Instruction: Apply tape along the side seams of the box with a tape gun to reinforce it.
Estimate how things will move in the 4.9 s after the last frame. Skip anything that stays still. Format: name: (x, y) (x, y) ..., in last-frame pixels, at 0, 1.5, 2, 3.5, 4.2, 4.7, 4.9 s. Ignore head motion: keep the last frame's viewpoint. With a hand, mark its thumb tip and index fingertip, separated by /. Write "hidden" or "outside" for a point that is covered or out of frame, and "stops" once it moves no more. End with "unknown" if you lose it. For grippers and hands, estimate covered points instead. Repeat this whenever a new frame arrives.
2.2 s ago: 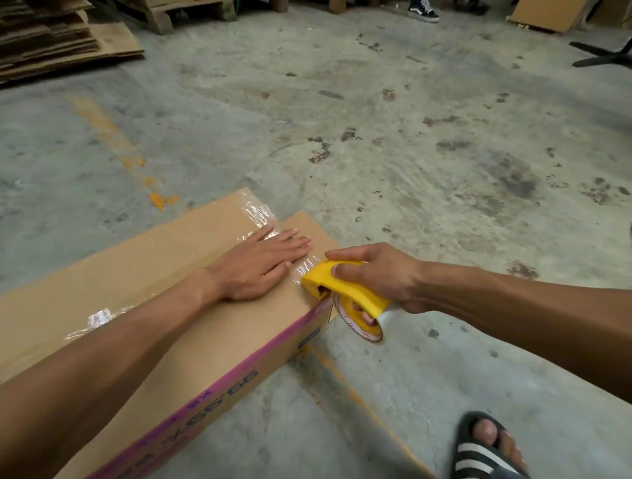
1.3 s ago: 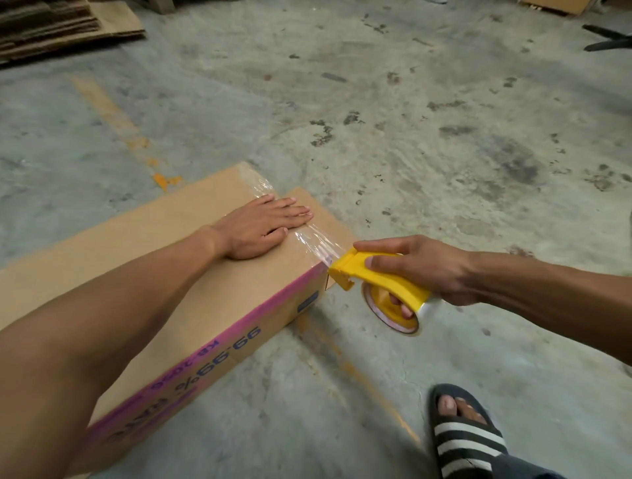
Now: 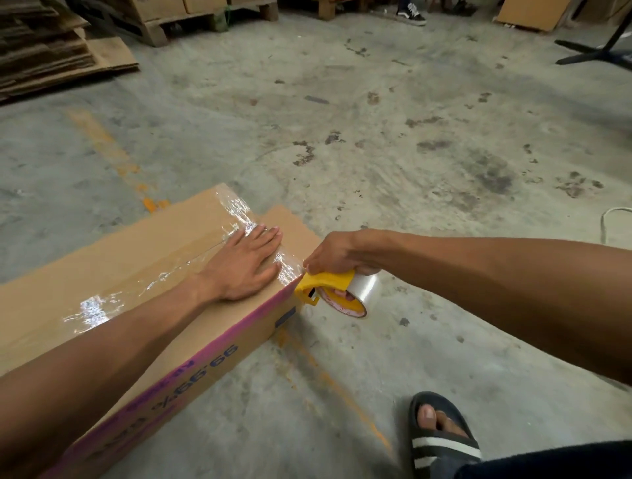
cardboard box with pink stripe: (148, 316) (148, 316) (148, 316) (160, 300) (158, 308) (154, 307) (151, 306)
yellow tape gun: (334, 289) (346, 259) (339, 245) (288, 212) (166, 216) (147, 238) (158, 233)
left hand: (280, 261)/(281, 229) (303, 268)/(301, 267) (302, 264)/(302, 262) (236, 191)/(235, 184) (130, 328)/(138, 288) (146, 356)/(156, 310) (173, 337)/(184, 297)
right hand: (308, 269)/(311, 270) (323, 239)/(331, 238) (319, 226)/(324, 227) (275, 188)/(275, 183) (141, 193)/(138, 180) (124, 216)/(114, 203) (133, 210)/(124, 197)

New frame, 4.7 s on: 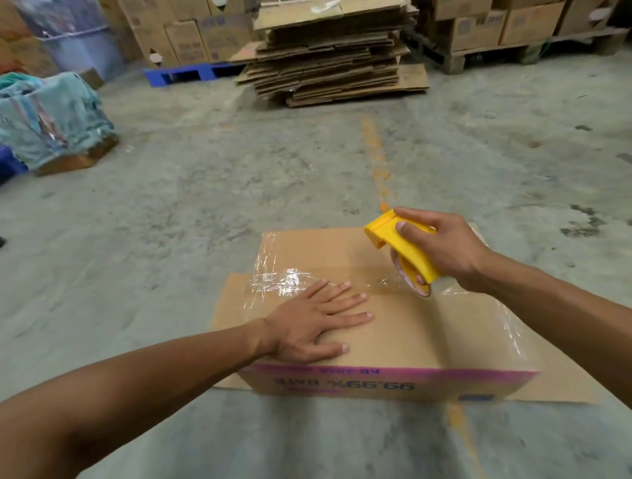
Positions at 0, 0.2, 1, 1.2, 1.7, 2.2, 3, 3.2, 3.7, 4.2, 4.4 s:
cardboard box with pink stripe: (380, 311) (383, 311) (419, 307) (465, 300) (555, 321) (545, 311) stops
yellow tape gun: (403, 249) (414, 249) (384, 252) (392, 245) (461, 244) (490, 279) (530, 306) (532, 307) (527, 344) (493, 324) (491, 320)
left hand: (345, 340)/(370, 309) (371, 342)/(397, 313) (358, 368)/(358, 314) (450, 376)/(439, 321) (571, 393)/(563, 395) (384, 251)/(396, 266) (452, 277)/(449, 286) (454, 291)/(457, 295) (390, 255)/(394, 257) (404, 243)/(404, 245) (405, 240)/(406, 243)
right hand: (399, 223)/(393, 208) (410, 221)/(405, 207) (376, 226)/(369, 212) (386, 219)/(381, 201) (462, 214)/(457, 199) (479, 245)/(462, 228) (532, 281)/(482, 254) (522, 276)/(484, 253) (508, 307)/(487, 284) (475, 285)/(467, 264) (474, 283)/(467, 262)

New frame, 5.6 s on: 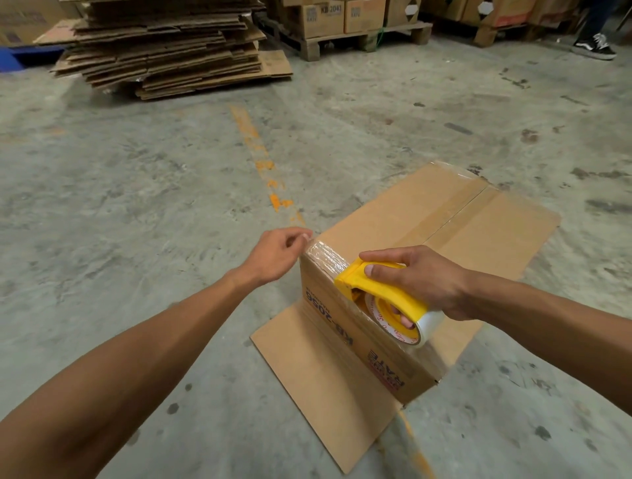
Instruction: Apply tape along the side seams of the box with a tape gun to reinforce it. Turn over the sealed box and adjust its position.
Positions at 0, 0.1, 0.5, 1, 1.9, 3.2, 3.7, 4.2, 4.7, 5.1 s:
cardboard box with pink stripe: (420, 267) (420, 267) (420, 267) (420, 267) (420, 267) (443, 276) (401, 262) (355, 272) (350, 274) (336, 272)
yellow tape gun: (387, 299) (386, 299) (387, 301) (453, 356) (508, 392) (541, 437) (479, 446) (337, 430) (323, 443) (335, 420)
left hand: (306, 236)/(313, 232) (313, 243)/(318, 236) (323, 244)/(318, 228) (320, 245)/(316, 229) (379, 310)/(394, 282) (461, 379)/(465, 329) (332, 326)/(353, 298) (226, 328)/(254, 297) (222, 299)/(197, 281) (233, 256)/(210, 246)
right hand: (365, 269)/(356, 253) (363, 268)/(355, 253) (364, 269)/(358, 257) (427, 321)/(411, 304) (474, 350)/(451, 329) (497, 400)/(498, 406) (438, 415)/(420, 399) (365, 455)/(304, 449) (342, 450)/outside (334, 261)/(316, 237)

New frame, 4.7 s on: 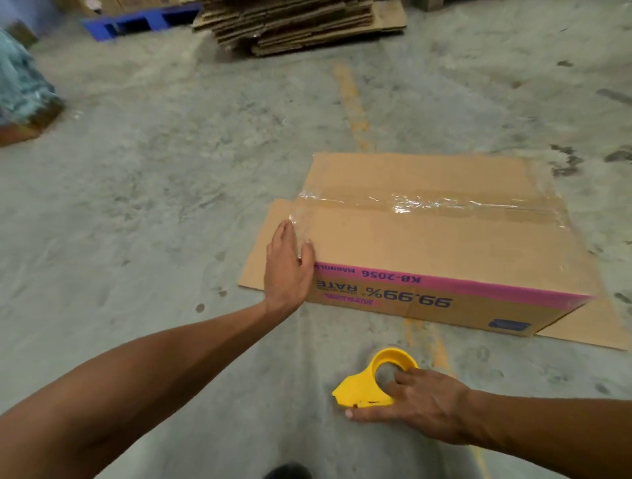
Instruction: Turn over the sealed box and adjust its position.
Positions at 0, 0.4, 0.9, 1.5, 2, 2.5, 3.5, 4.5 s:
cardboard box with pink stripe: (434, 237) (417, 236) (420, 238) (396, 258) (397, 213) (391, 167) (386, 171) (356, 174)
yellow tape gun: (375, 382) (392, 364) stops
left hand: (305, 239)/(286, 220) (320, 203)/(300, 191) (322, 196)/(307, 192) (304, 186)/(288, 183) (292, 145)/(283, 137) (277, 149)/(262, 142) (287, 137)/(277, 120) (274, 238)/(260, 226)
right hand: (391, 398)/(345, 409) (421, 219)/(406, 193) (514, 201)/(530, 198) (498, 184)/(519, 176) (505, 129)/(541, 108) (551, 117)/(544, 117) (510, 124)/(501, 100) (451, 226)/(463, 185)

